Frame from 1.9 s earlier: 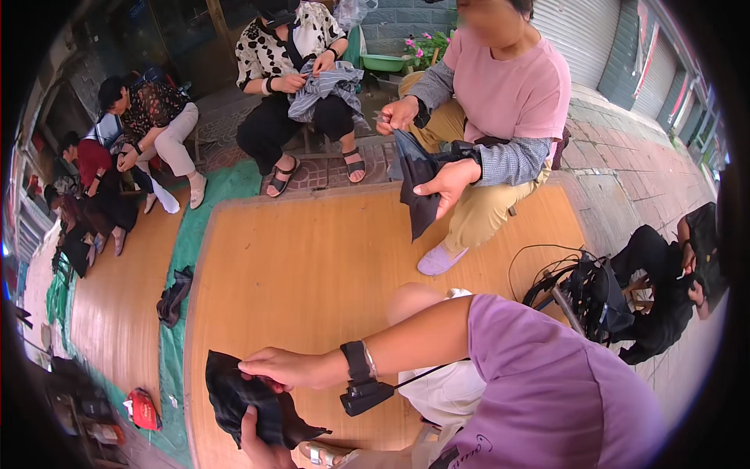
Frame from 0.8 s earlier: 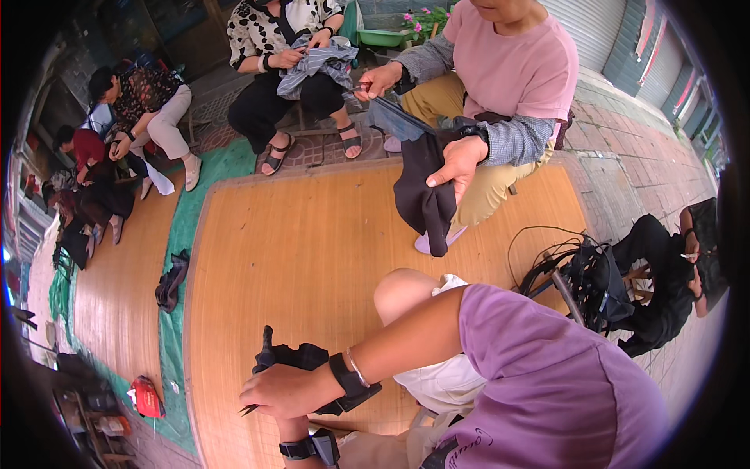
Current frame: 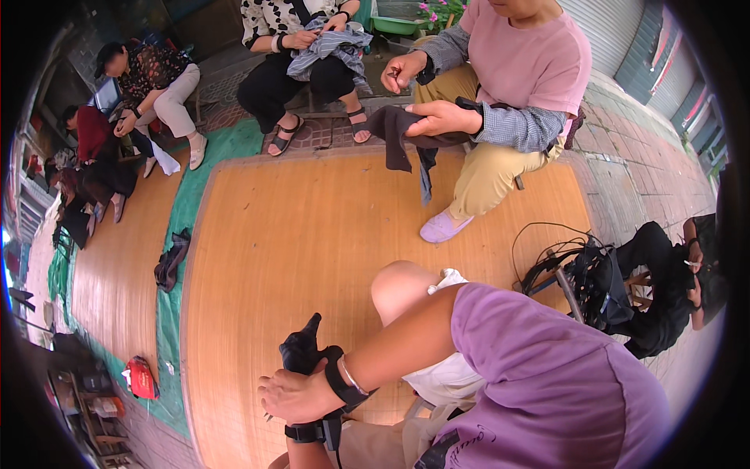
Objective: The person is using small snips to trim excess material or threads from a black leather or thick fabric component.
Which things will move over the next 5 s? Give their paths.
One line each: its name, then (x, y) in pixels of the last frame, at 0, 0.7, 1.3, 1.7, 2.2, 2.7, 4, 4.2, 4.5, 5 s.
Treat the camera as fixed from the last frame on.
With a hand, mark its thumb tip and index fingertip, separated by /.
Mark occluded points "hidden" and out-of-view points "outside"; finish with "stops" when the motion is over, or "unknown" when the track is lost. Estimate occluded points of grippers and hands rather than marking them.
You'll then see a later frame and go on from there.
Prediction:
dark plaid fabric piece: (300, 351) (306, 351) (285, 346) (265, 370) (256, 378) (254, 380) (286, 363) (290, 362) (280, 368) (281, 355)
small red-handled snips: (270, 415) (270, 417) (244, 394) (252, 290) (269, 305) (259, 313) (255, 303) (259, 302) (261, 312) (267, 272)
right hand: (308, 380)/(299, 382) (294, 403)/(285, 386) (258, 387)/(260, 383) (253, 294)/(258, 288) (259, 320)/(271, 317) (255, 336)/(263, 330) (250, 325)/(253, 321) (253, 324)/(255, 322) (252, 334)/(254, 330) (260, 291)/(260, 282)

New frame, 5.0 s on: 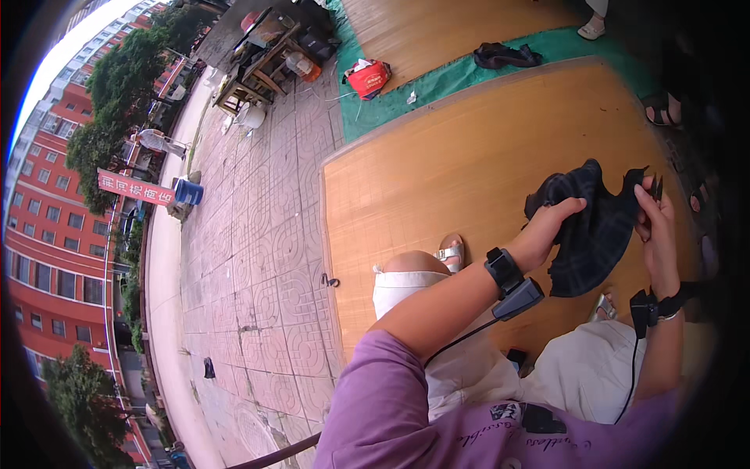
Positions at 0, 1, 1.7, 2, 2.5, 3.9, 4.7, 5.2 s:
dark plaid fabric piece: (592, 229) (573, 216) (579, 223) (613, 225) (653, 232) (599, 233) (578, 236) (582, 241)
small red-handled snips: (656, 191) hidden (625, 165) (657, 169) (681, 187) (645, 196) (619, 211) (622, 210)
left hand: (582, 201)/(590, 199) (558, 241)/(556, 246) (554, 257)/(542, 261) (574, 274)/(562, 279) (582, 267)/(582, 256) (586, 213)/(590, 210) (582, 207)/(588, 205) unknown
right hand: (640, 189)/(642, 185) (593, 182)/(590, 166) (606, 156)/(604, 156) (644, 159)/(640, 161) (668, 181)/(664, 180) (622, 198)/(618, 193) (592, 226)/(599, 220) (600, 215)/(598, 215)

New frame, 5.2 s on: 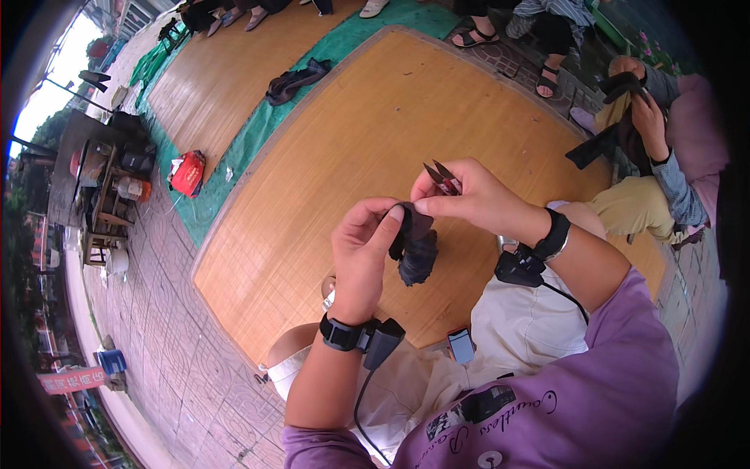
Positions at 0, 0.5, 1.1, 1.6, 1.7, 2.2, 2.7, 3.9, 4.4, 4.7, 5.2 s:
dark plaid fabric piece: (415, 244) (423, 246) (403, 237) (394, 239) (390, 236) (393, 232) (393, 237) (403, 243) (405, 243) (401, 246) (403, 251)
small red-handled snips: (444, 181) (440, 177) (446, 171) (447, 179) (442, 186) (426, 198) (434, 197) (445, 201) (443, 204) (438, 203) (413, 208)
right hand: (419, 205)/(419, 205) (427, 199)/(426, 203) (424, 189)/(426, 191) (435, 157)/(419, 188) (434, 165)/(416, 192) (426, 200)/(419, 212) (429, 206)/(435, 216) (429, 213)/(425, 212) (432, 217)/(432, 222) (428, 214)/(429, 219) (406, 225)/(412, 226)

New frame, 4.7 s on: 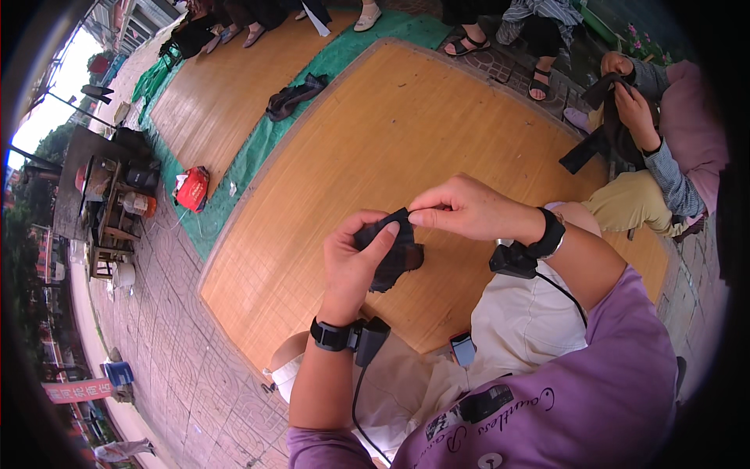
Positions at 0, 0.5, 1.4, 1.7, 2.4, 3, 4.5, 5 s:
dark plaid fabric piece: (394, 251) (397, 256) (404, 248) (349, 248) (302, 289) (316, 310) (321, 293) (323, 304)
small red-handled snips: (427, 210) (405, 215) hidden hidden hidden (559, 203) (654, 361) (624, 311)
left hand: (394, 226)/(393, 221) (361, 229)/(357, 227) (358, 212)/(355, 208) (305, 221)/(292, 202) (236, 280)/(232, 266) (255, 280)/(259, 286) (260, 260)/(265, 259) (265, 271)/(268, 279)
right hand: (417, 220)/(420, 225) (398, 231)/(405, 233) (367, 215)/(371, 209) (347, 211)/(352, 201) (344, 219)/(351, 204) (559, 219)/(558, 206) (653, 353)/(653, 357) (622, 312)/(628, 313)

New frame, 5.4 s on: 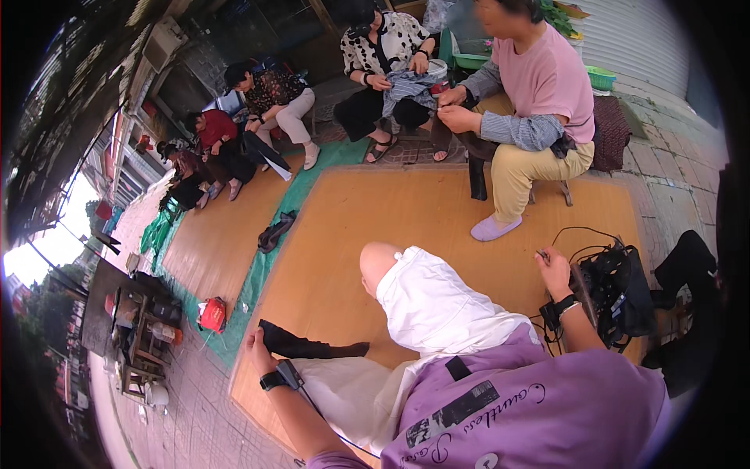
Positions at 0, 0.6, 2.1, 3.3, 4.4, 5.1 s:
dark plaid fabric piece: (299, 345) (303, 335) (309, 346) (302, 269) (315, 274) (300, 274)
small red-handled snips: (543, 256) (545, 258) (578, 138) (311, 228) (310, 249) (313, 242)
left hand: (261, 324)/(263, 328) (266, 314)/(269, 316) (268, 316)/(270, 316) (291, 259)/(293, 258) stops
right hand: (542, 257)/(548, 253) (540, 258)/(545, 255) (576, 147)/(575, 134) (308, 231)/(313, 235) (309, 253)/(320, 252) (309, 247)/(315, 246)

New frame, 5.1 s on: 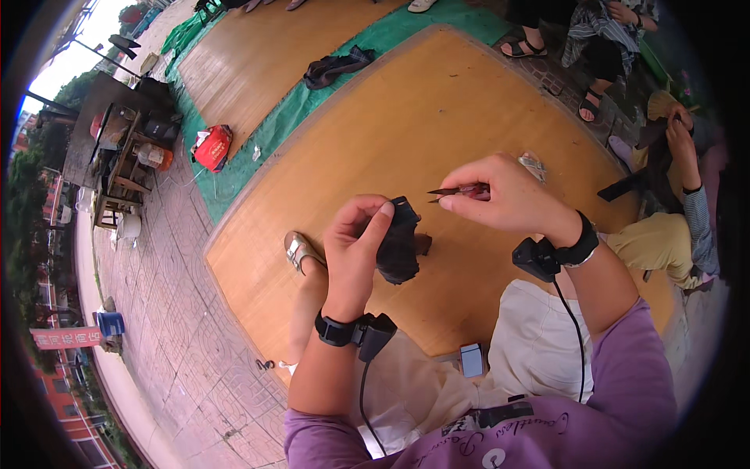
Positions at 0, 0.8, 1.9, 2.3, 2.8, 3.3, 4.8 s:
dark plaid fabric piece: (398, 243) (418, 243) (417, 240) (419, 240) stops
small red-handled snips: (457, 192) (458, 203) (457, 202) (458, 207) stops
left hand: (390, 207)/(394, 206) (413, 209)/(415, 204) stops
right hand: (449, 205)/(453, 197) (445, 218)/(445, 209) (448, 215)/(457, 210) (450, 221)/(460, 215) (452, 219)/(463, 216) (454, 218)/(473, 218) (452, 221)/(476, 220)

